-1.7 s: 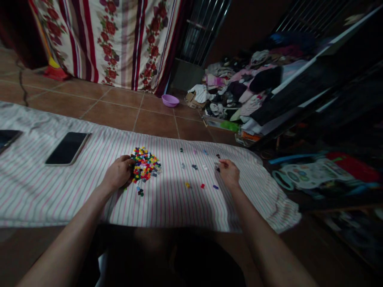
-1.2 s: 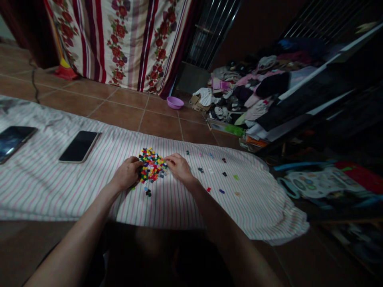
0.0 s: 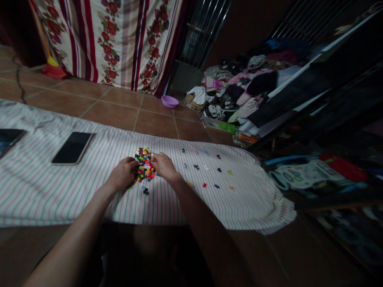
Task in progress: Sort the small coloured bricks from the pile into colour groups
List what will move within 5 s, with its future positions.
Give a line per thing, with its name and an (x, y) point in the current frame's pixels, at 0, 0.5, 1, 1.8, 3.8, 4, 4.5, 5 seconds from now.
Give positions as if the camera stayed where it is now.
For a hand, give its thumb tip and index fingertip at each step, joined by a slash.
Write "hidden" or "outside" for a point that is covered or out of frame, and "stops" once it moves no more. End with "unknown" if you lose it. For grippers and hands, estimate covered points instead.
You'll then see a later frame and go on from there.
small pink brick: hidden hidden (157, 156) (194, 150) hidden hidden hidden hidden
right hand: (155, 162)/(151, 163) (153, 163)/(151, 164) (162, 157)/(157, 155) (193, 149)/(191, 147) unknown

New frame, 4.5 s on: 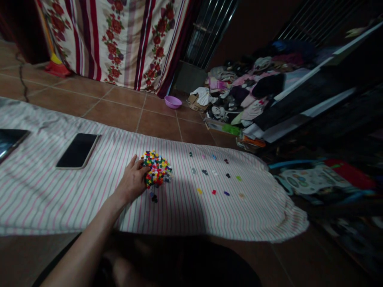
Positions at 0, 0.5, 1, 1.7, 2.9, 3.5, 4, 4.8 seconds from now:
small pink brick: hidden hidden hidden (154, 170) (152, 169) (154, 173) (162, 172) (204, 158)
left hand: (145, 178)/(151, 170) (141, 177)/(149, 169) (146, 178)/(151, 171) (139, 179)/(147, 169) (145, 176)/(150, 169) (144, 170)/(148, 163) stops

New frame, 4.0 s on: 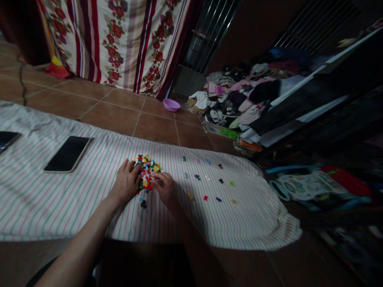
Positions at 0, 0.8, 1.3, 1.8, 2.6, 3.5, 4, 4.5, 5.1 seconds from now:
small pink brick: (152, 177) (197, 163) stops
left hand: (139, 174)/(142, 167) (138, 175)/(141, 167) (138, 176)/(142, 167) (142, 179)/(142, 168) (147, 203)/(139, 178) (138, 187)/(133, 170) (137, 186)/(135, 170) stops
right hand: (153, 179)/(150, 178) (199, 167)/(196, 165) (203, 162)/(200, 160) (187, 171)/(182, 169) (164, 199)/(160, 196) unknown

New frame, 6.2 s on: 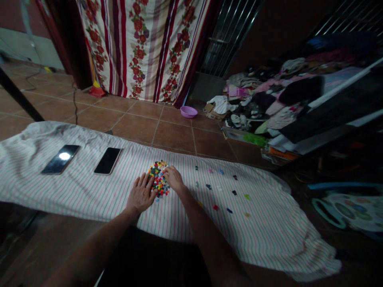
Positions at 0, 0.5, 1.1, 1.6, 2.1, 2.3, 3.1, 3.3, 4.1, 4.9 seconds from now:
small white brick: hidden hidden hidden hidden hidden hidden (203, 178) (220, 184) (220, 187) (220, 189)
right hand: (165, 174)/(162, 173) (166, 174)/(163, 173) (167, 173)/(163, 173) (161, 176)/(157, 175) (160, 176)/(158, 176) (161, 175)/(159, 174) (204, 180)/(199, 176) (222, 187)/(217, 181) (224, 190)/(217, 187) (190, 180)/(185, 177)

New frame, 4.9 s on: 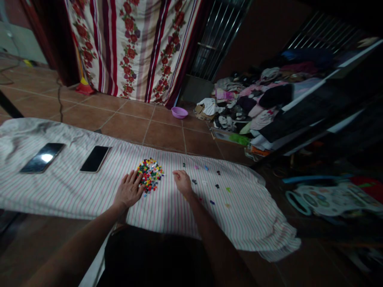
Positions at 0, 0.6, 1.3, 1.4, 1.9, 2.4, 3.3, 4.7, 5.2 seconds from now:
small white brick: hidden (163, 174) (167, 176) (171, 176) (195, 178) (207, 182) stops
right hand: (177, 176)/(173, 174) (166, 178)/(162, 174) (169, 177)/(168, 178) (172, 177)/(171, 179) (197, 181)/(194, 179) (211, 186)/(207, 182) (207, 185)/(205, 180) (166, 173)/(162, 170) (163, 173)/(161, 171)

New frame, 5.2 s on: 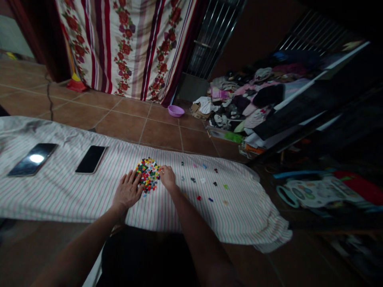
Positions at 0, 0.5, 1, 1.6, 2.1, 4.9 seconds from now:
small tan brick: hidden hidden (160, 170) (161, 170) (160, 170) (226, 188)
right hand: (162, 172)/(159, 170) (160, 172)/(158, 170) (161, 171)/(159, 170) (162, 172)/(160, 170) (161, 172)/(160, 171) (228, 189)/(226, 188)

